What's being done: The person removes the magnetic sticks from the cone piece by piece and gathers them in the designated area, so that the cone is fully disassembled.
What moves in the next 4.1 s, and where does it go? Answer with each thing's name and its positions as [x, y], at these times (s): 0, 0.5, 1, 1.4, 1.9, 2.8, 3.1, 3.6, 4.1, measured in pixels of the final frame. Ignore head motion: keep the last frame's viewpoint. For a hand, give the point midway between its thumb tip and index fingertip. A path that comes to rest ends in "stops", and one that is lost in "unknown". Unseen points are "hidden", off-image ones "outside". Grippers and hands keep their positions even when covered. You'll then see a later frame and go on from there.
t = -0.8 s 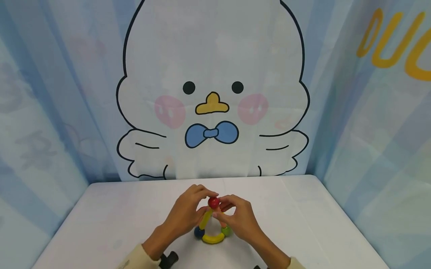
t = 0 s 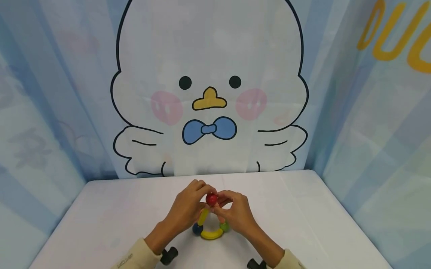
red magnetic ball: [211, 200] [208, 198] [198, 198] [186, 200] [177, 204] [171, 205] stops
left hand: [213, 200] [211, 198] [201, 198] [189, 200] [180, 203] [173, 205] [174, 205] [172, 206] [178, 201]

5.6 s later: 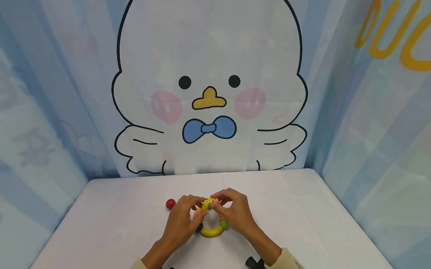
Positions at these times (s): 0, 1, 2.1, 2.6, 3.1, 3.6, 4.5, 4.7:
straight yellow magnetic stick: [203, 210] [197, 213] [180, 226] [179, 228] stops
straight yellow magnetic stick: [210, 200] [210, 201] [210, 201] [210, 201] [210, 201] [210, 200] [210, 209] [211, 212]
left hand: [208, 206] [196, 210] [174, 229] [175, 232] [196, 208] [210, 197] [210, 210] [212, 216]

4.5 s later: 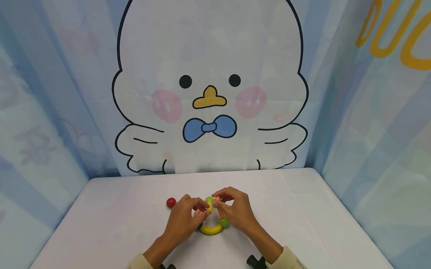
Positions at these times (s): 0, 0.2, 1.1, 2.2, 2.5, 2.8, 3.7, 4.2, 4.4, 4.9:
straight yellow magnetic stick: [210, 208] [211, 211] [212, 215] [212, 215] [212, 216] [211, 216] [212, 219] stops
straight salmon-pink magnetic stick: [220, 208] [221, 209] [223, 208] [242, 217] [242, 221] [242, 222] [245, 222] stops
left hand: [210, 209] [212, 215] [214, 225] [214, 226] [214, 226] [214, 226] [189, 227] stops
right hand: [214, 199] [214, 199] [220, 199] [247, 215] [247, 221] [246, 223] [220, 213] [203, 219] [201, 222] [198, 222]

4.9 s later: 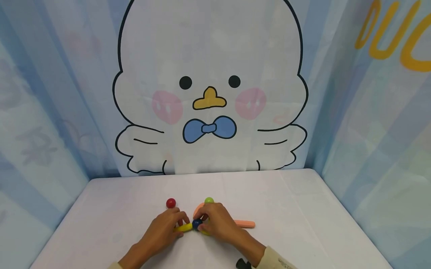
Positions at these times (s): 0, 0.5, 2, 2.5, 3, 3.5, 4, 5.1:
straight yellow magnetic stick: [181, 229] [181, 228] [139, 230] [133, 230] [134, 229] [132, 230] stops
left hand: [188, 229] [187, 229] [145, 231] [140, 230] [142, 229] [164, 222] [191, 220] [214, 225]
right hand: [198, 223] [198, 222] [198, 224] [199, 224] [198, 223] [201, 210] [211, 197] [210, 198]

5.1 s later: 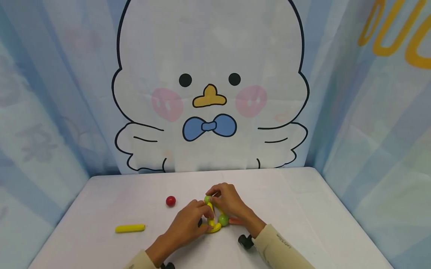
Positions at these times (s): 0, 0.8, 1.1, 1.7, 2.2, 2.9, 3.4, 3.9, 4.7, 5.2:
straight yellow magnetic stick: [210, 214] [198, 209] [199, 210] [196, 209] [196, 211] [193, 217] [173, 221] [154, 229] [128, 241] [123, 244]
left hand: [213, 223] [194, 213] [199, 216] [196, 211] [196, 214] [190, 219] [171, 223] [152, 230] [126, 242] [121, 245]

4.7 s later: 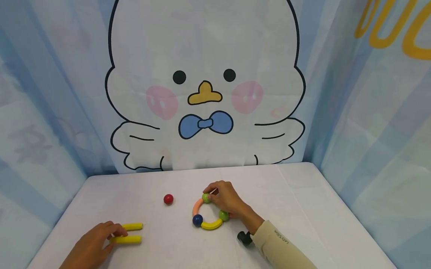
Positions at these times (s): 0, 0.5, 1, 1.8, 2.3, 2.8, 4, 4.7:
straight salmon-pink magnetic stick: [232, 216] [232, 216] [232, 216] [232, 216] [232, 216] [232, 216] [239, 219] [250, 221]
left hand: [124, 240] [119, 244] [119, 245] [155, 230] [189, 221] [215, 213] [227, 215] [227, 215]
right hand: [207, 194] [207, 194] [208, 194] [208, 193] [220, 193] [232, 203] [238, 218] [250, 220]

